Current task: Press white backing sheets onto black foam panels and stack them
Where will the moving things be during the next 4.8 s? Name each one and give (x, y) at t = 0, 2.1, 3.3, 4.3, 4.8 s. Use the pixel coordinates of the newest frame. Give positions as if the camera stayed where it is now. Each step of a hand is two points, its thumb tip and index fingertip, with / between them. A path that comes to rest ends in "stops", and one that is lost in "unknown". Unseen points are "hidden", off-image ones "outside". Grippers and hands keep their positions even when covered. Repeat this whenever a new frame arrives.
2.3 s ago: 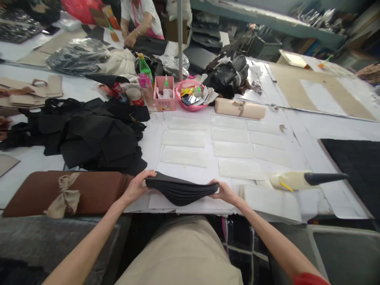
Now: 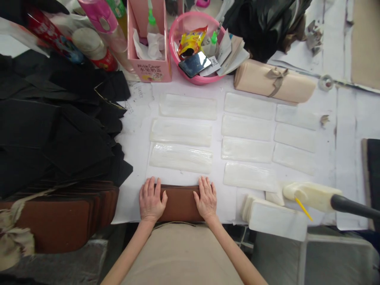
left hand: (164, 193)/(160, 178) (156, 202)/(153, 194) (143, 215)/(145, 205) (147, 193)/(148, 188) (143, 159)/(145, 156)

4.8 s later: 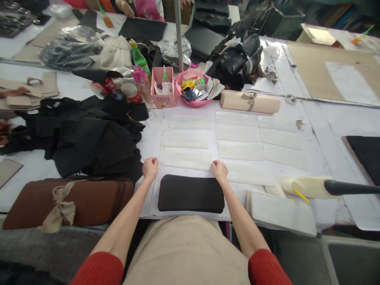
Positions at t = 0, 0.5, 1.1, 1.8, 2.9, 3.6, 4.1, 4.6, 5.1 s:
white backing sheet: (185, 158) (185, 159) (183, 157) (182, 167) (194, 185) (195, 182) (193, 196) (190, 195) (191, 193)
left hand: (155, 161)/(157, 160) (159, 159)/(159, 160) (159, 160)/(159, 161) (163, 177)/(161, 171) (160, 186)/(155, 184) (153, 189)/(150, 187) (159, 197)/(156, 200) (161, 194)/(157, 197) (162, 192)/(158, 196)
right hand: (214, 164)/(213, 163) (212, 165)/(210, 165) (207, 160)/(208, 161) (210, 165)/(211, 166) (235, 185)/(236, 181) (242, 180)/(241, 175) (228, 192)/(228, 192) (222, 192)/(221, 195) (222, 191)/(221, 192)

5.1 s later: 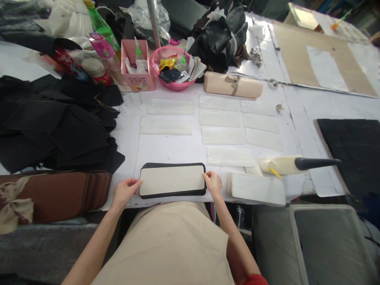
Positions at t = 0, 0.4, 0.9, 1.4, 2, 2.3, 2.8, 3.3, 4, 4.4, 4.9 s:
white backing sheet: (173, 179) (173, 179) (173, 178) (174, 179) (174, 178) (173, 178) (173, 179) (172, 177) (172, 179) (169, 170) (167, 149)
black foam panel: (173, 180) (173, 180) (173, 180) (173, 180) (173, 180) (173, 180) (173, 180) (173, 180) (172, 179) (169, 171) (167, 149)
left hand: (142, 181)/(139, 184) (143, 179)/(141, 184) (143, 180)/(141, 183) (143, 180)/(141, 183) (143, 180)/(141, 183) (144, 180)/(141, 183) (141, 179)/(138, 181) (165, 183)/(164, 168) (143, 184)/(140, 176) (138, 173)/(136, 171) (141, 146)/(140, 145)
right hand: (205, 174)/(204, 175) (205, 174)/(204, 176) (205, 173)/(204, 176) (205, 173)/(204, 175) (205, 173)/(204, 175) (205, 173)/(205, 175) (206, 171)/(208, 172) (176, 181)/(177, 170) (202, 178)/(206, 170) (199, 168)/(203, 161) (195, 150)/(197, 144)

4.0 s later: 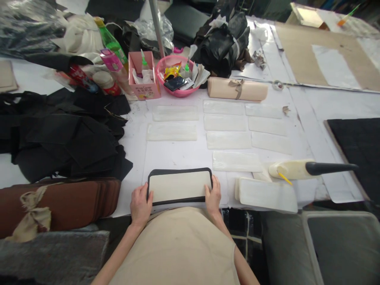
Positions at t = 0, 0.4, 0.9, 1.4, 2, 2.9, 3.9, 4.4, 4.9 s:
white backing sheet: (179, 185) (176, 177) (173, 155) stops
white backing sheet: (172, 131) (172, 131) (172, 131) (172, 131) (170, 130) (170, 162) (180, 199) (178, 193) (179, 188)
black foam panel: (179, 186) (176, 178) (173, 156) stops
left hand: (151, 191)/(148, 183) (146, 181)/(144, 178) (148, 153)/(147, 151) (143, 143)/(144, 142) (146, 137)/(147, 138) (133, 166)/(134, 165) (143, 204)/(144, 197) (145, 195)/(144, 196) (149, 187)/(146, 190)
right hand: (209, 184)/(212, 176) (206, 175)/(209, 167) (201, 155)/(202, 149) (199, 140)/(198, 139) (194, 133)/(194, 135) (210, 158)/(211, 155) (222, 184)/(220, 185) (223, 183)/(223, 179) (212, 181)/(212, 184)

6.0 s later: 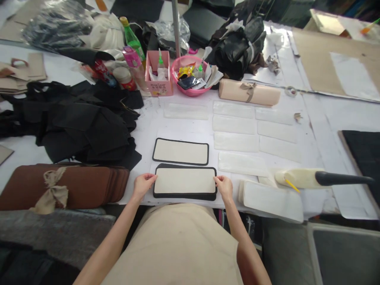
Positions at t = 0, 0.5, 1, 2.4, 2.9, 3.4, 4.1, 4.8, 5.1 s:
left hand: (158, 175)/(155, 178) (158, 174)/(155, 178) (156, 175)/(154, 178) (158, 175)/(155, 178) (157, 175)/(155, 178) (157, 175)/(155, 178) (176, 180)/(178, 168) (171, 182)/(169, 167) (164, 180)/(158, 167)
right hand: (215, 178)/(214, 180) (215, 177)/(213, 180) (215, 178)/(214, 179) (215, 177)/(214, 179) (214, 177)/(214, 179) (216, 176)/(216, 178) (179, 185)/(176, 173) (202, 179)/(208, 167) (210, 179)/(216, 170)

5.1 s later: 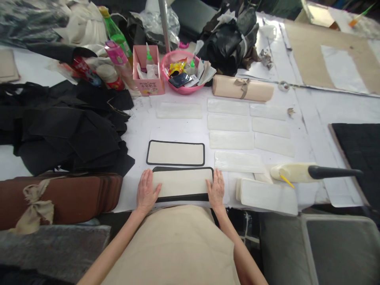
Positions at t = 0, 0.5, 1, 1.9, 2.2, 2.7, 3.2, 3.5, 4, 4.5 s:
white backing sheet: (182, 182) (182, 183) (179, 175) (179, 153) (172, 154) (175, 154) stops
white backing sheet: (179, 110) (179, 110) (179, 110) (179, 110) (179, 110) (179, 110) (180, 107) (180, 105) (225, 110) (245, 160)
black foam panel: (182, 183) (182, 183) (179, 175) (179, 153) (172, 154) (175, 154) stops
left hand: (161, 184)/(154, 171) (154, 184)/(153, 182) (149, 172)/(147, 170) (163, 146)/(160, 139) (188, 151)/(185, 139) (188, 153)/(185, 139) unknown
right hand: (207, 180)/(212, 170) (210, 184)/(214, 176) (212, 176)/(212, 172) (200, 151)/(201, 145) (195, 143)/(193, 139) (204, 113)/(204, 114) unknown

